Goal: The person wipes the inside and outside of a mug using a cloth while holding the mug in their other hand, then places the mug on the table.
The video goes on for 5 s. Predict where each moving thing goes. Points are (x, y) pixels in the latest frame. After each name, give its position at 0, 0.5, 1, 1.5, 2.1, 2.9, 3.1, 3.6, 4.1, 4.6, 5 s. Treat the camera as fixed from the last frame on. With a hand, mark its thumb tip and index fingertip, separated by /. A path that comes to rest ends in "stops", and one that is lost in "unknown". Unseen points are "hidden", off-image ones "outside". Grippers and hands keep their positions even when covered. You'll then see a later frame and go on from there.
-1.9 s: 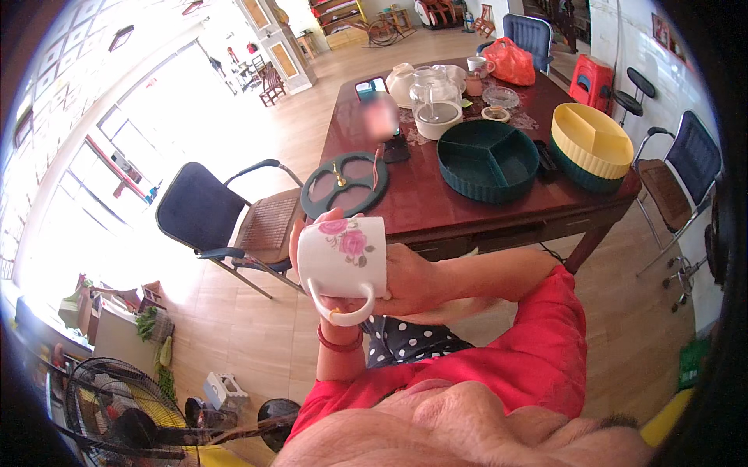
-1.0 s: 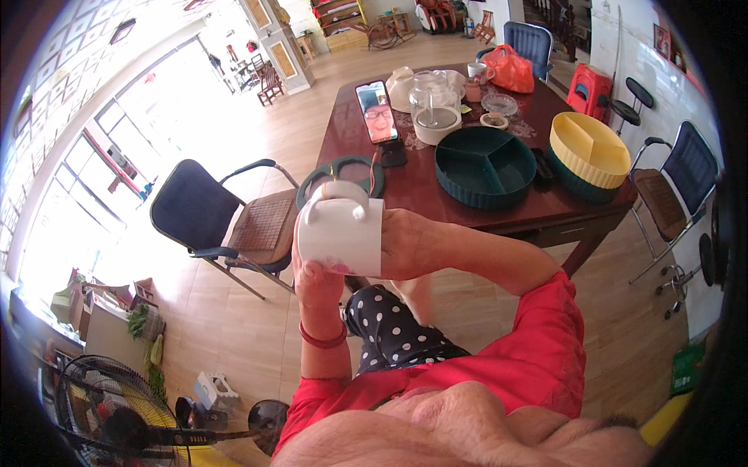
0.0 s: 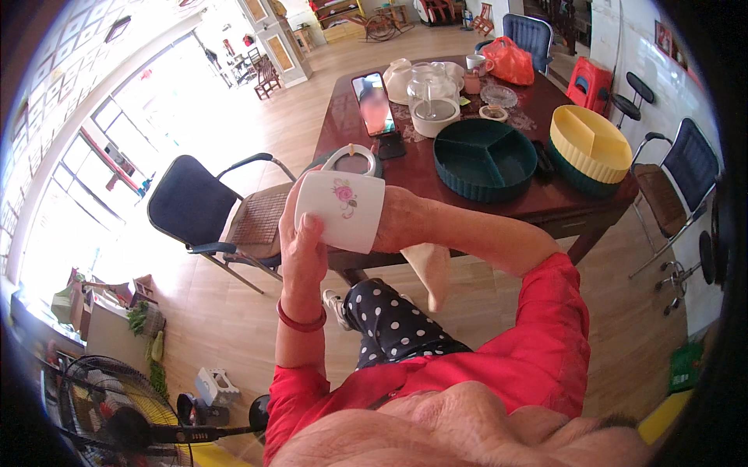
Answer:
white mug with pink flowers: (340, 211) (344, 218) (364, 202) (341, 212) (340, 239) (370, 252) (378, 265) (365, 252) (388, 255) (387, 273) (372, 289)
pale yellow cloth: (429, 270) (404, 297) (421, 300) (377, 238) (364, 214) (393, 217) (393, 224) (407, 253) (422, 261) (406, 245) (398, 246)
left hand: (307, 217)/(315, 172) (316, 220)/(327, 190) (380, 262)/(377, 251) (362, 262)/(358, 266) (334, 264)/(354, 286) (341, 280)/(354, 303) (329, 282)/(346, 298) (322, 277)/(344, 287) (357, 283)/(367, 302) (358, 284)/(365, 297) (344, 274)/(351, 273)
right hand: (343, 256)/(319, 224) (340, 259)/(329, 227) (354, 228)/(353, 206) (353, 242)/(350, 213) (365, 252)/(358, 227) (390, 230)/(381, 213) (389, 234)/(373, 223) (418, 231)/(385, 227) (424, 229)/(396, 225) (411, 229)/(380, 238) (399, 267)/(382, 256)

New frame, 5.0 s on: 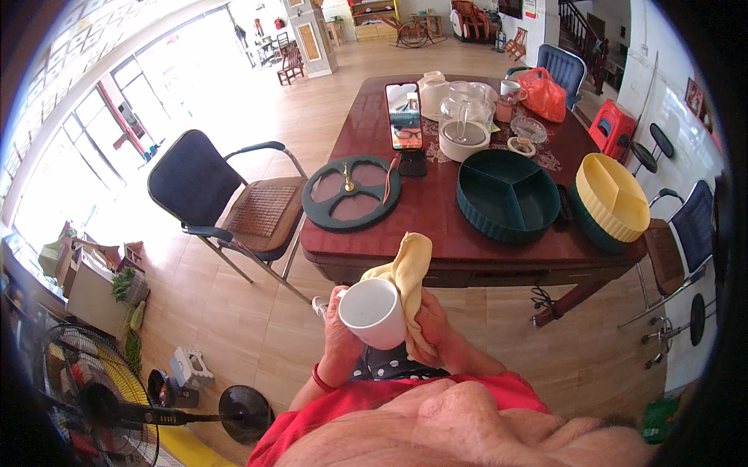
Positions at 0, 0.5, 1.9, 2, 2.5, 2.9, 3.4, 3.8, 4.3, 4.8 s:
white mug with pink flowers: (373, 313) (378, 323) (387, 339) (383, 338) (376, 345) (384, 349) (381, 356) (374, 337) (388, 356) (379, 352)
pale yellow cloth: (409, 276) (405, 287) (379, 330) (387, 317) (373, 326) (376, 329) (371, 338) (380, 317) (375, 351) (379, 340)
left hand: (346, 294)/(353, 293) (381, 310)/(392, 299) (376, 327)/(386, 322) (367, 325)/(376, 314) (357, 327)/(376, 317) (361, 328)/(385, 324) (363, 332)/(383, 333) (354, 328)/(367, 317) (382, 353)/(384, 345) (362, 334)/(373, 335)
right hand: (406, 298)/(390, 283) (403, 317)/(393, 310) (392, 328)/(399, 320) (392, 325)/(400, 319) (385, 329)/(389, 320) (387, 332)/(392, 321) (384, 338)/(390, 330) (386, 327)/(392, 317) (389, 346)/(387, 338) (387, 340)/(389, 329)

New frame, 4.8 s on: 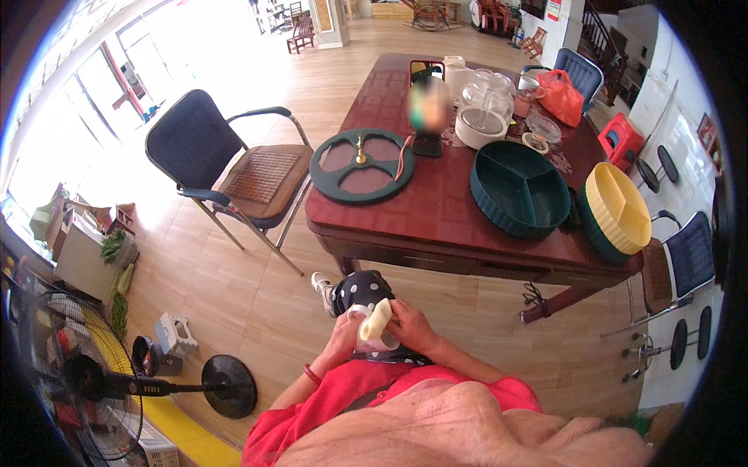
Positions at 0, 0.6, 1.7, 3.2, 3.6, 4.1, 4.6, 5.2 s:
white mug with pink flowers: (375, 333) (377, 317) (377, 317) (385, 316) (402, 316) (385, 307) (387, 304) (385, 297)
pale yellow cloth: (376, 320) (396, 299) (381, 285) (393, 290) (412, 281) (398, 299) (405, 284) (413, 305)
left hand: (359, 312)/(370, 314) (363, 309)/(359, 307) (365, 307)/(375, 322) (363, 312)/(361, 324) (371, 314)/(374, 332) (363, 310)/(371, 323) stops
right hand: (384, 321)/(388, 309) (396, 308)/(392, 308) (376, 305)/(384, 286) (407, 286)/(385, 282) (427, 287)/(400, 286) (384, 319)/(398, 287) (400, 294)/(395, 280) (382, 307)/(387, 285)

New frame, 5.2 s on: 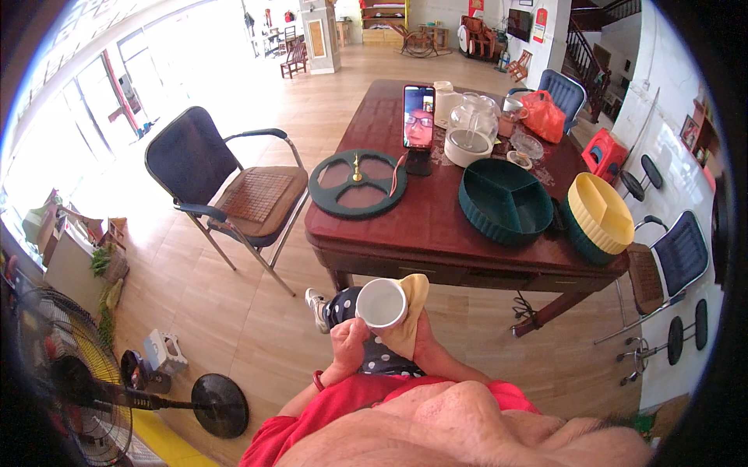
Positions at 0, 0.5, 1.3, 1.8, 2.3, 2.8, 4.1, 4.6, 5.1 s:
white mug with pink flowers: (382, 305) (397, 316) (393, 353) (400, 362) (391, 338) (379, 340) (361, 324) stops
pale yellow cloth: (410, 312) (415, 298) (395, 336) (408, 349) (413, 324) (407, 329) hidden hidden hidden
left hand: (358, 319)/(367, 335) (386, 335)/(376, 342) (383, 340)/(385, 348) (394, 354)/(381, 363) (390, 350)/(376, 342) (381, 334)/(384, 315) (354, 320)/(357, 298) (345, 319)/(354, 296) (345, 309)/(360, 307)
right hand: (381, 314)/(384, 293) (413, 299)/(399, 303) (395, 360)/(394, 342) (405, 356)/(411, 345) (400, 339)/(406, 325) (396, 334)/(403, 323) (357, 343)/(358, 323) (354, 343)/(350, 324) (353, 346)/(352, 319)

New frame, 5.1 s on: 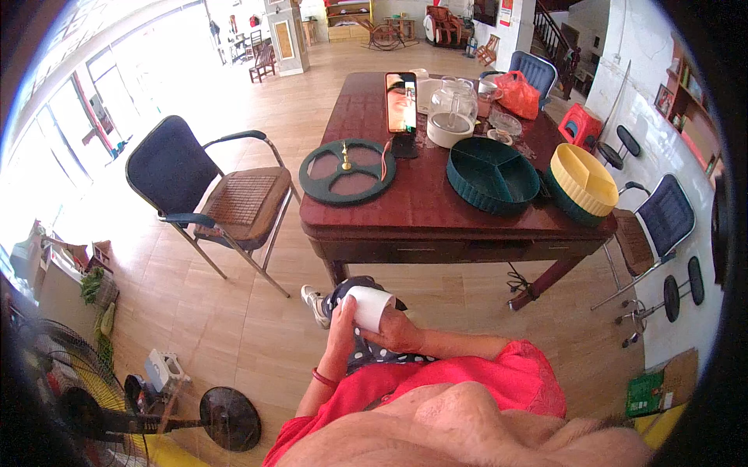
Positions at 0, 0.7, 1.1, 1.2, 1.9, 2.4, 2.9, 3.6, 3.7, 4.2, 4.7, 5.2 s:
white mug with pink flowers: (368, 308) (366, 305) (372, 313) (373, 312) (364, 304) (377, 313) (392, 312) (390, 311) (390, 312) (393, 312) (399, 317) (402, 319)
left hand: (349, 297)/(363, 294) (340, 296)/(356, 284) (349, 296)/(367, 292) (351, 295)/(370, 293) (344, 290)/(365, 290) (360, 299)/(380, 302) (372, 304)/(393, 305) (371, 301)/(391, 303) (370, 301)/(391, 302) (378, 303)/(383, 306) (442, 184)/(425, 166) (436, 164)/(415, 154)
right hand: (363, 333)/(358, 306) (370, 308)/(360, 296) (364, 341)/(354, 321) (366, 339)/(356, 320) (360, 323)/(353, 303) (372, 331)/(362, 311) (385, 326)/(375, 306) (387, 326)/(381, 307) (387, 328)/(381, 307) (392, 329)/(385, 309) (396, 331)/(392, 312) (402, 329)/(404, 311)

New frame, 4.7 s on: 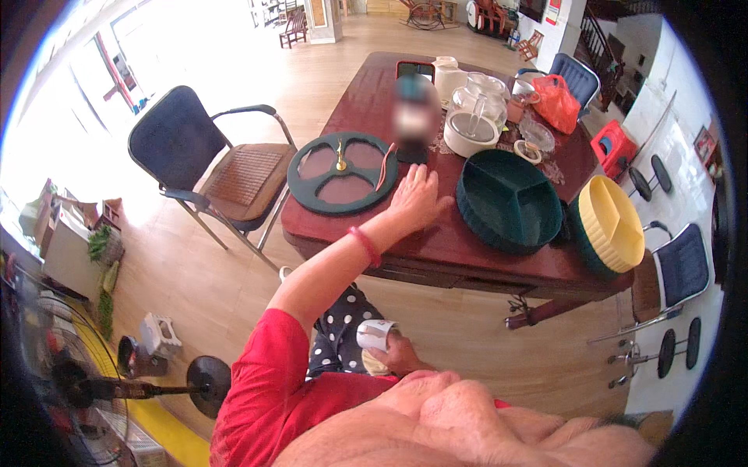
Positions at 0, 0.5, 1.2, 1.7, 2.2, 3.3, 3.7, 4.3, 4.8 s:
white mug with pink flowers: (375, 335) (381, 335) (383, 333) (381, 333) (368, 327) (321, 316) (323, 323) stops
pale yellow cloth: (374, 363) (379, 361) (381, 359) (380, 359) (374, 359) (383, 345) (387, 340) (389, 343) (392, 346)
left hand: (447, 202)/(431, 177) (447, 172)/(425, 156) (453, 179)/(433, 163) (422, 280)/(424, 262) (353, 331)/(343, 303) (302, 309)/(314, 292) (303, 315)/(314, 294) (298, 314)/(316, 301) (288, 328)/(313, 296)
right hand: (370, 350)/(369, 328) (378, 346)/(385, 326) (380, 345)/(385, 326) (377, 343)/(382, 326) (364, 340)/(363, 324) (318, 345)/(312, 319) (314, 347)/(312, 322) (319, 369)/(304, 335) (317, 352)/(315, 322)

